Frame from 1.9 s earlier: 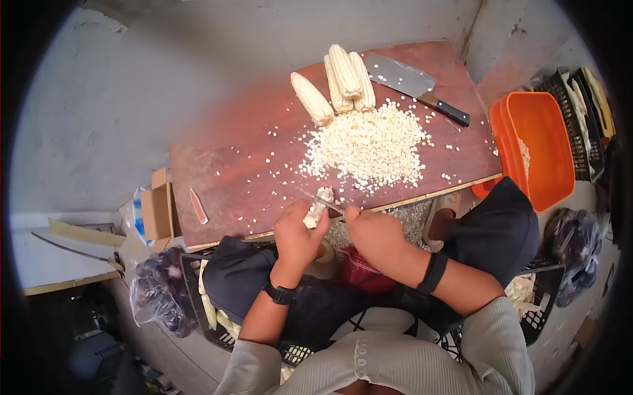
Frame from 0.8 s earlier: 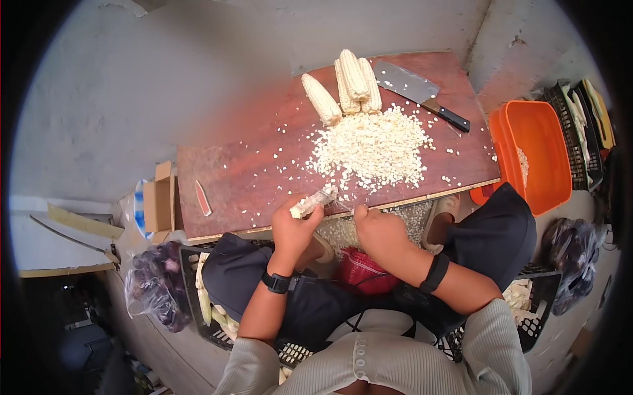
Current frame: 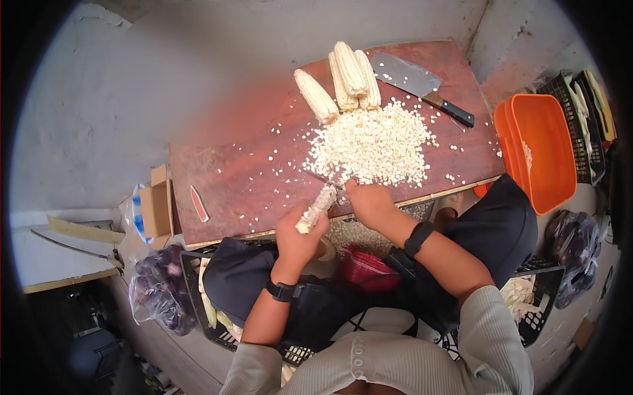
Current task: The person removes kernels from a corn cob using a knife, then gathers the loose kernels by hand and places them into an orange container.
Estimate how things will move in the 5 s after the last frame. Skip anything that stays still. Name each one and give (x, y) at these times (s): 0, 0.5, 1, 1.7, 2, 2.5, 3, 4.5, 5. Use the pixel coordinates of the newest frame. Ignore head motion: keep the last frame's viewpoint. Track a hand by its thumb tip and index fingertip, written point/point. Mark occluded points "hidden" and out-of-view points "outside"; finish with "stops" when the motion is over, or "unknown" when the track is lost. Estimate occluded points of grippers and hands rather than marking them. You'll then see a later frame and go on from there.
small kitchen knife: (328, 182) (332, 174) (355, 166) (365, 186) (374, 182) (350, 160) (306, 106) (310, 189) (319, 181)
stripped corn cob: (316, 208) (298, 197) (285, 193) (442, 213) (533, 334) (533, 334) hidden hidden hidden
husked ear of white corn: (316, 97) (316, 97) (316, 97) (316, 97) (316, 97) (316, 97) (316, 97) (289, 124) (291, 126)
left hand: (324, 215)/(315, 214) (298, 202)/(298, 205) (278, 196)/(285, 198) (458, 278)/(459, 279) (477, 332)/(486, 302) (329, 194)/(317, 179) (239, 190)/(223, 158) (204, 163)/(201, 152) (202, 165)/(202, 153)
right hand: (351, 196)/(357, 192) (352, 199)/(362, 194) (367, 198)/(379, 201) (375, 218)/(381, 219) (382, 214)/(386, 214) (362, 191)/(373, 194) (309, 120)/(322, 104) (319, 207)/(331, 211) (329, 194)/(341, 192)

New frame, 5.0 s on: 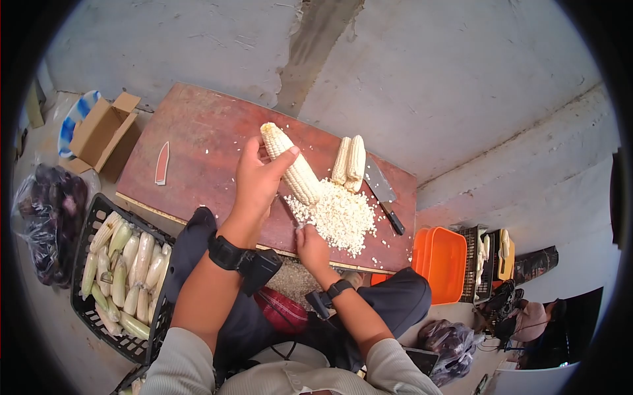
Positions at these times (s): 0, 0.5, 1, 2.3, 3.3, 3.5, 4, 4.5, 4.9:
small kitchen knife: (294, 217) (323, 214) (341, 215) (337, 230) (324, 225) (323, 225) (344, 221) (328, 229) (319, 226)
husked ear of white corn: (292, 165) (291, 166) (283, 188) (279, 224) (285, 238) (289, 242) (275, 222) (270, 220) (277, 230)
left hand: (293, 148)/(278, 136) (293, 153)/(278, 142) (307, 176)/(292, 166) (324, 223)/(320, 208) (330, 233)/(334, 220) (334, 249)/(340, 235) (323, 222)/(321, 210) (320, 219)/(315, 206) (325, 226)/(323, 210)
right hand: (298, 231)/(305, 234) (333, 230)/(336, 230) (352, 234)/(355, 235) (348, 259)/(355, 247) (342, 255)/(348, 253) (338, 254)/(345, 249) (351, 247)/(354, 240) (341, 258)/(347, 259) (335, 259)/(344, 257)

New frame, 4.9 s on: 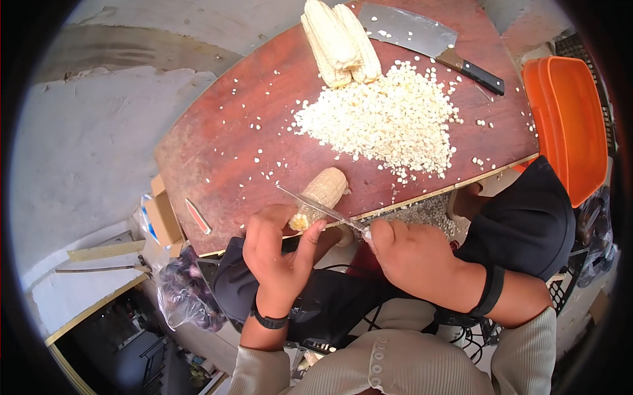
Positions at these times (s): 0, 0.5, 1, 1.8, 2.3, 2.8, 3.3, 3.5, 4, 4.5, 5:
small kitchen knife: (326, 210) (315, 200) (336, 164) (330, 210) (316, 196) (329, 167) (327, 209) (327, 205) (313, 187) (327, 206) (330, 202)
left hand: (320, 222)/(293, 211) (332, 227)/(312, 212) (323, 226)/(299, 214) (321, 217)/(300, 211) (337, 220)/(316, 211) (325, 219)/(304, 213) (308, 210)/(292, 205) (316, 209)/(297, 202) (341, 211)/(316, 209) (309, 208)/(292, 205) (313, 205)/(298, 207)
right hand: (378, 243)/(388, 239) (365, 222)/(370, 219) (363, 203)/(373, 196) (380, 238)/(384, 233) (352, 220)/(362, 212) (352, 203)/(364, 195) (376, 241)/(379, 233) (375, 233)/(378, 228) (353, 211)/(362, 202) (363, 233)/(374, 225) (374, 227)/(376, 219)

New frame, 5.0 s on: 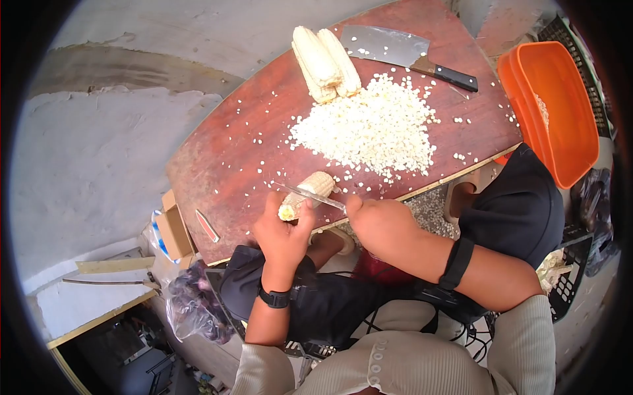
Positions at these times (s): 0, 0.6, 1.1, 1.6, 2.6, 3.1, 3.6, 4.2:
small kitchen knife: (319, 198) (311, 182) (318, 202) (321, 202) (318, 157) (319, 198) (318, 192) (308, 174)
husked ear of white corn: (307, 196) (319, 198) (296, 197) (303, 200) (300, 205) (298, 200) (301, 195) (300, 204)
left hand: (304, 200)/(292, 202) (330, 207)/(311, 205) (295, 204)/(281, 202) (303, 206)/(291, 207) (301, 211)/(288, 212) (297, 203)/(287, 205) (305, 199)/(292, 197) (304, 208)/(293, 207)
right hand: (360, 219)/(361, 211) (342, 200)/(347, 191) (355, 223)/(360, 216) (367, 220)/(369, 214) (338, 191)/(345, 182) (357, 216)/(367, 209) (357, 202)/(360, 199) (333, 195)/(341, 198)

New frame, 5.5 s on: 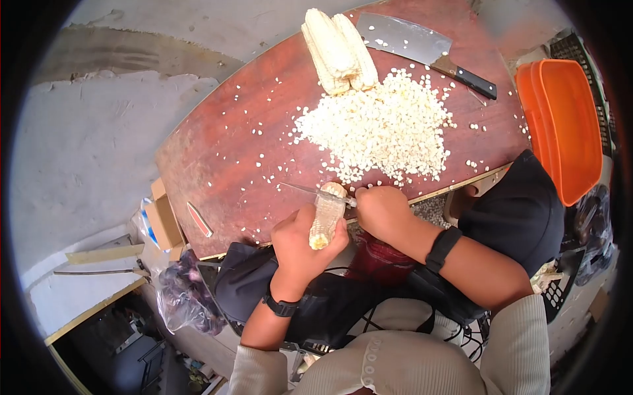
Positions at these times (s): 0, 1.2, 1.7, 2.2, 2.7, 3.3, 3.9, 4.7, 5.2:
small kitchen knife: (324, 195) (335, 198) (320, 192) (317, 176) (333, 200) (326, 190) (328, 176) (345, 196) (325, 182)
husked ear of white corn: (326, 215) (309, 210) (305, 206) (306, 216) (302, 216) (305, 208) (301, 216) stops
left hand: (342, 222)/(320, 223) (312, 211)/(304, 212) (313, 209)/(303, 209) (311, 220)/(303, 216) (303, 217)/(300, 216) (309, 214)/(299, 210) (299, 222)/(295, 217) (295, 208)/(292, 208) (300, 217)/(296, 212)
right hand: (365, 206)/(364, 206) (373, 215)/(379, 212) (362, 202)/(362, 199) (346, 200)/(351, 197) (364, 221)/(374, 217) (367, 207)/(366, 206) (344, 197)/(356, 194) (367, 215)/(380, 211) (341, 202)/(356, 197)

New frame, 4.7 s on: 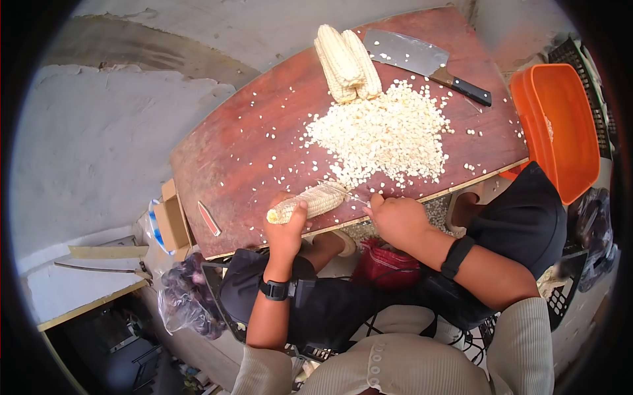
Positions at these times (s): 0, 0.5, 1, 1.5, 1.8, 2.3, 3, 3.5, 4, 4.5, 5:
small kitchen knife: (350, 196) (332, 183) (349, 187) (352, 206) (342, 198) (328, 183) (361, 199) (343, 175) (327, 195) (319, 212) (322, 214)
husked ear of white corn: (308, 202) (309, 207) (309, 213) (312, 213) (315, 212) (311, 211) (311, 212) (312, 211) (311, 206) (322, 201) (318, 200)
left hand: (303, 202)/(301, 203) (308, 212)/(304, 207) (307, 223)/(302, 209) (310, 219)/(305, 208) (315, 219)/(308, 208) (312, 218)/(309, 208) (310, 219)/(305, 208) (309, 223)/(304, 206) (311, 223)/(293, 204) (315, 216)/(294, 204) (306, 215)/(288, 206)
right hand: (371, 213)/(382, 210) (347, 202)/(361, 198) (374, 204)/(380, 197) (388, 234)/(388, 225) (373, 220)/(375, 214) (352, 202)/(358, 196) (389, 226)/(389, 220) (362, 197)/(373, 195) (359, 221)/(362, 206) (365, 244)/(358, 216) (356, 244)/(372, 238)

